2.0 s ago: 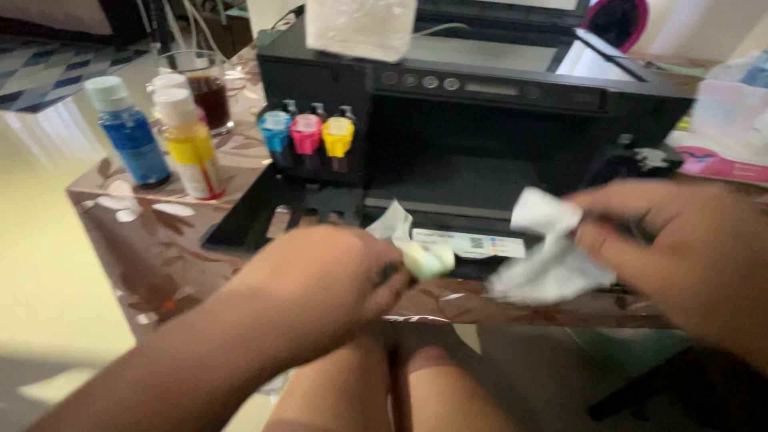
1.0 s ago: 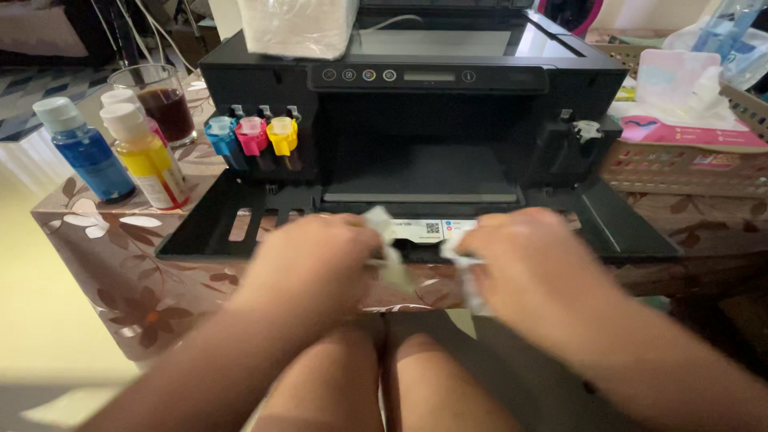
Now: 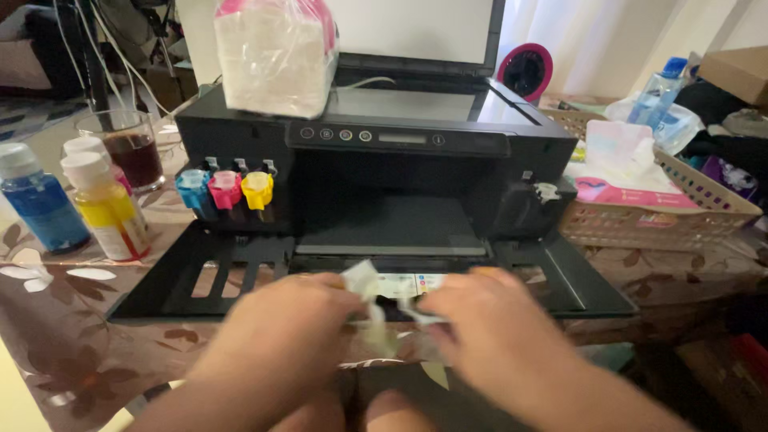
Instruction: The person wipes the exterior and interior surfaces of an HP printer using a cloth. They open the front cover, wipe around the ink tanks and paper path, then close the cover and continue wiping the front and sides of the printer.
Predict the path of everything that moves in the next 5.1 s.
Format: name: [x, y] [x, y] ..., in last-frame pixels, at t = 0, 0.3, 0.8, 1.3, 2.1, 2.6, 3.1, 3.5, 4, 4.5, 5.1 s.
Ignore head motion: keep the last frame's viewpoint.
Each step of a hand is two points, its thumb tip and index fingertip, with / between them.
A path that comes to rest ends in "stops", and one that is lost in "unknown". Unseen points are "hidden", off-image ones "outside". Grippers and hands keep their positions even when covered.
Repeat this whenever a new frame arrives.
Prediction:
yellow-stained wet wipe: [372, 306] [390, 297] [371, 292] stops
white wet wipe: [420, 318] [444, 314] [468, 308] stops
left hand: [345, 330]/[364, 316] [349, 315]/[341, 314] [367, 238]/[358, 188] [393, 215]/[377, 113] [375, 227]/[364, 134] [377, 203]/[362, 122] [184, 22]/[355, 18] [200, 111]/[343, 74] [348, 65]/[378, 53] [409, 188]/[397, 83] [388, 84]/[414, 62]
right hand: [439, 338]/[431, 315] [446, 314]/[426, 294] [453, 212]/[450, 170] [412, 221]/[446, 142] [416, 229]/[443, 153] [412, 211]/[437, 136] [728, 26]/[534, 2] [648, 115]/[515, 77] [563, 99]/[520, 78] [440, 178]/[457, 103] [523, 102]/[466, 82]

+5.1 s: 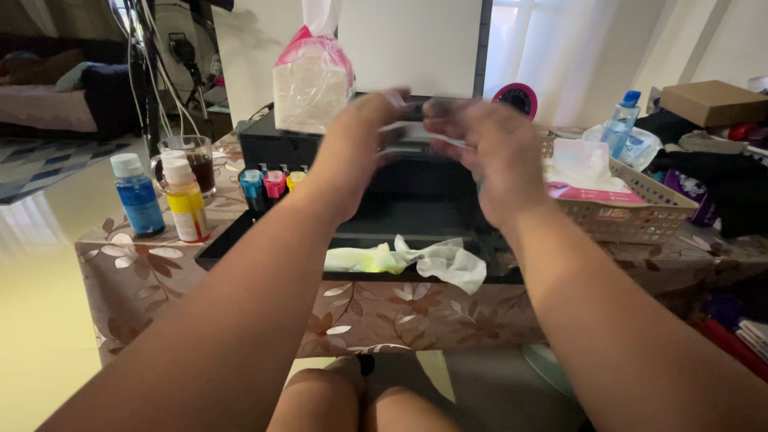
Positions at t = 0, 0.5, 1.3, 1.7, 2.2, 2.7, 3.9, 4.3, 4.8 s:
yellow-stained wet wipe: [366, 258] [366, 258] [387, 240] [390, 235] [410, 213] [416, 205] [419, 204] [417, 216] [418, 212]
white wet wipe: [450, 263] [450, 263] [407, 243] [414, 249] [441, 208] [467, 198] [462, 216] [455, 220] [467, 221]
left hand: [390, 103]/[407, 94] [307, 122]/[381, 113] [385, 249]/[384, 245] [377, 240]/[374, 244] [396, 184]/[409, 187] [389, 197]/[395, 205] [345, 164]/[406, 180] [347, 159]/[402, 178] [373, 155]/[420, 185]
right hand: [465, 110]/[437, 104] [538, 134]/[462, 121] [411, 271]/[403, 258] [426, 251]/[421, 245] [443, 182]/[426, 190] [455, 186]/[445, 191] [469, 192]/[453, 191] [459, 201]/[441, 201] [468, 194]/[439, 189]

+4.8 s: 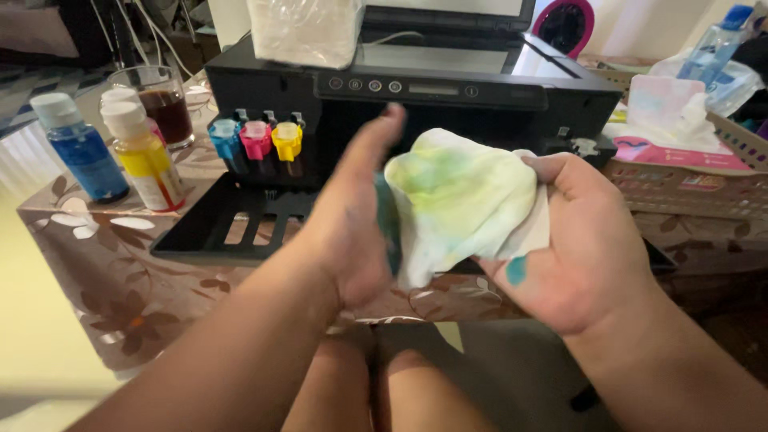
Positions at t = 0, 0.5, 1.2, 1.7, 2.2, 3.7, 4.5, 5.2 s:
yellow-stained wet wipe: [456, 202] [417, 200] [395, 54] [417, 52] [465, 108] [471, 230] [518, 203] [530, 186]
white wet wipe: [528, 216] [522, 191] [465, 88] [459, 77] [546, 142] [536, 237] [576, 182] [575, 170]
black ink tank cap: [584, 146] [584, 146] [584, 146] [584, 146] [584, 146] [584, 146] [575, 141] [568, 137]
left hand: [391, 116]/[458, 158] [390, 157]/[403, 187] [389, 85]/[404, 70] [452, 115]/[438, 91] [448, 149]/[458, 143] [449, 243]/[471, 240] [542, 155]/[534, 149] [561, 152]/[541, 137]
right hand: [527, 171]/[484, 162] [508, 169]/[489, 174] [510, 80]/[494, 61] [473, 95]/[459, 72] [576, 145]/[566, 132] [548, 255]/[550, 250] [583, 161]/[576, 137] [594, 146]/[592, 141]

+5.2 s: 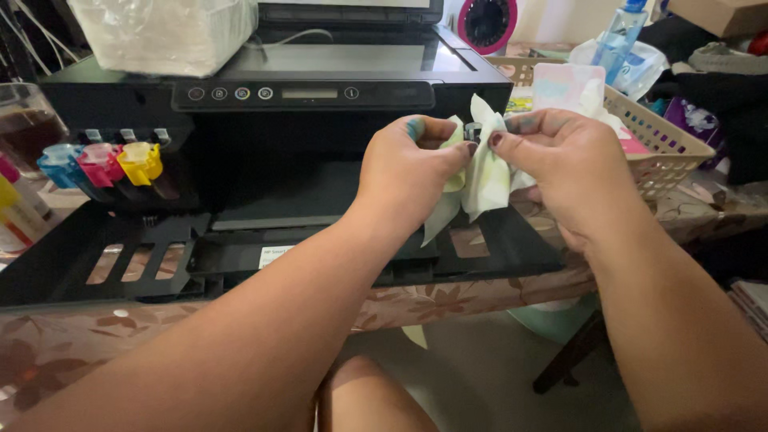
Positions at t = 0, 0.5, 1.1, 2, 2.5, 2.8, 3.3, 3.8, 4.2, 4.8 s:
yellow-stained wet wipe: [446, 186] [437, 181] [433, 215] [366, 218] [418, 201] [425, 178] [459, 170] [476, 136] [463, 130] [465, 124]
white wet wipe: [488, 166] [501, 156] [494, 173] [404, 188] [482, 191] [487, 191] [496, 192] [506, 138] [487, 147] hidden
left hand: [472, 148]/[454, 131] [453, 129]/[439, 132] [450, 162]/[446, 173] [317, 191]/[347, 166] [382, 213]/[400, 196] [345, 147]/[350, 151] [445, 165]/[436, 154] [449, 152]/[454, 135] [441, 157]/[456, 114] [441, 147]/[447, 129]
right hand: [503, 140]/[504, 134] [522, 131]/[522, 120] [497, 162]/[507, 146] [405, 172]/[386, 169] [468, 152]/[450, 153] [476, 160]/[451, 160] [480, 176]/[484, 159] [491, 128]/[497, 112] [488, 129]/[483, 111] [477, 111]/[483, 95]

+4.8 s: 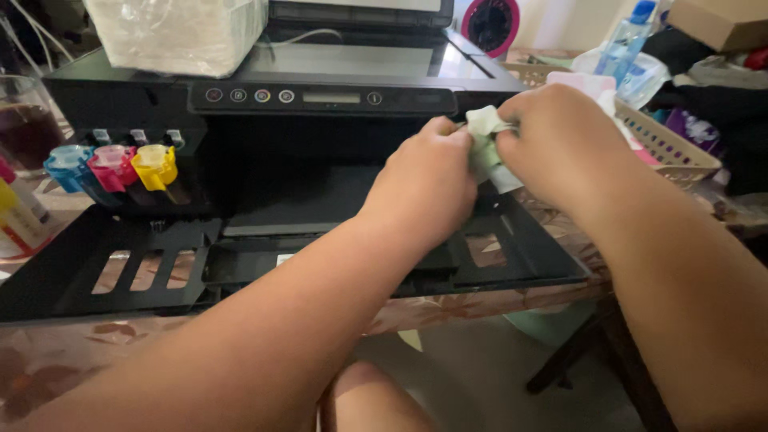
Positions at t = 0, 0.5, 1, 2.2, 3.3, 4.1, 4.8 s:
yellow-stained wet wipe: [486, 144] [515, 189] [501, 169] [214, 189] [142, 170] [153, 165] [158, 167]
left hand: [463, 167]/[469, 148] [467, 164]/[460, 168] [472, 202]/[479, 152] [153, 189]/[191, 189] [128, 68]/[126, 87] [188, 101]/[172, 89] [188, 93]/[169, 90]
right hand: [498, 132]/[503, 116] [575, 168]/[567, 153] [515, 151]/[517, 134] [202, 165]/[194, 149] [176, 149]/[167, 121] [194, 157]/[191, 129] [194, 158]/[192, 132]

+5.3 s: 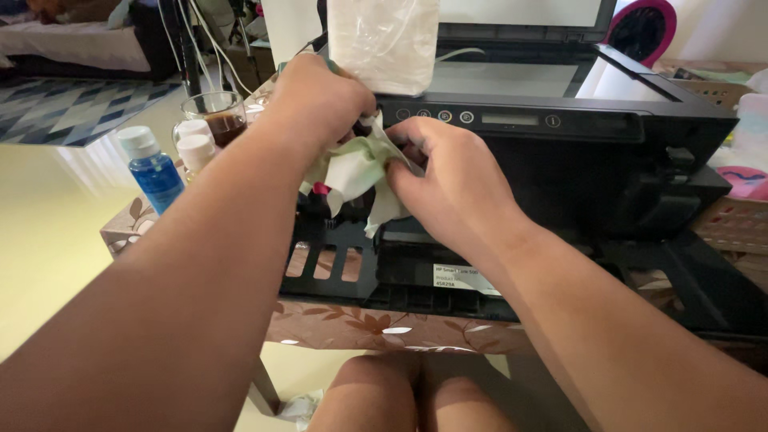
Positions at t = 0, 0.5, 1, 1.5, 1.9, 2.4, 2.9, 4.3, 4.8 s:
yellow-stained wet wipe: [356, 168] [371, 184] [408, 196] [434, 168] [441, 202] [432, 165] [575, 155] [607, 188] [568, 177]
left hand: [370, 102]/[355, 105] [378, 120]/[369, 114] [395, 129]/[382, 117] [403, 159]/[378, 124] [429, 180]/[418, 175] [416, 164]/[423, 160] [561, 182]/[559, 177] [543, 146]/[569, 96] [556, 145]/[570, 94]
right hand: [391, 162]/[389, 136] [417, 169]/[411, 148] [453, 157]/[447, 138] [474, 154]/[469, 137] [441, 132]/[445, 149] [448, 120]/[424, 125] [586, 130]/[559, 139] [650, 151]/[634, 161] [626, 145]/[607, 151]

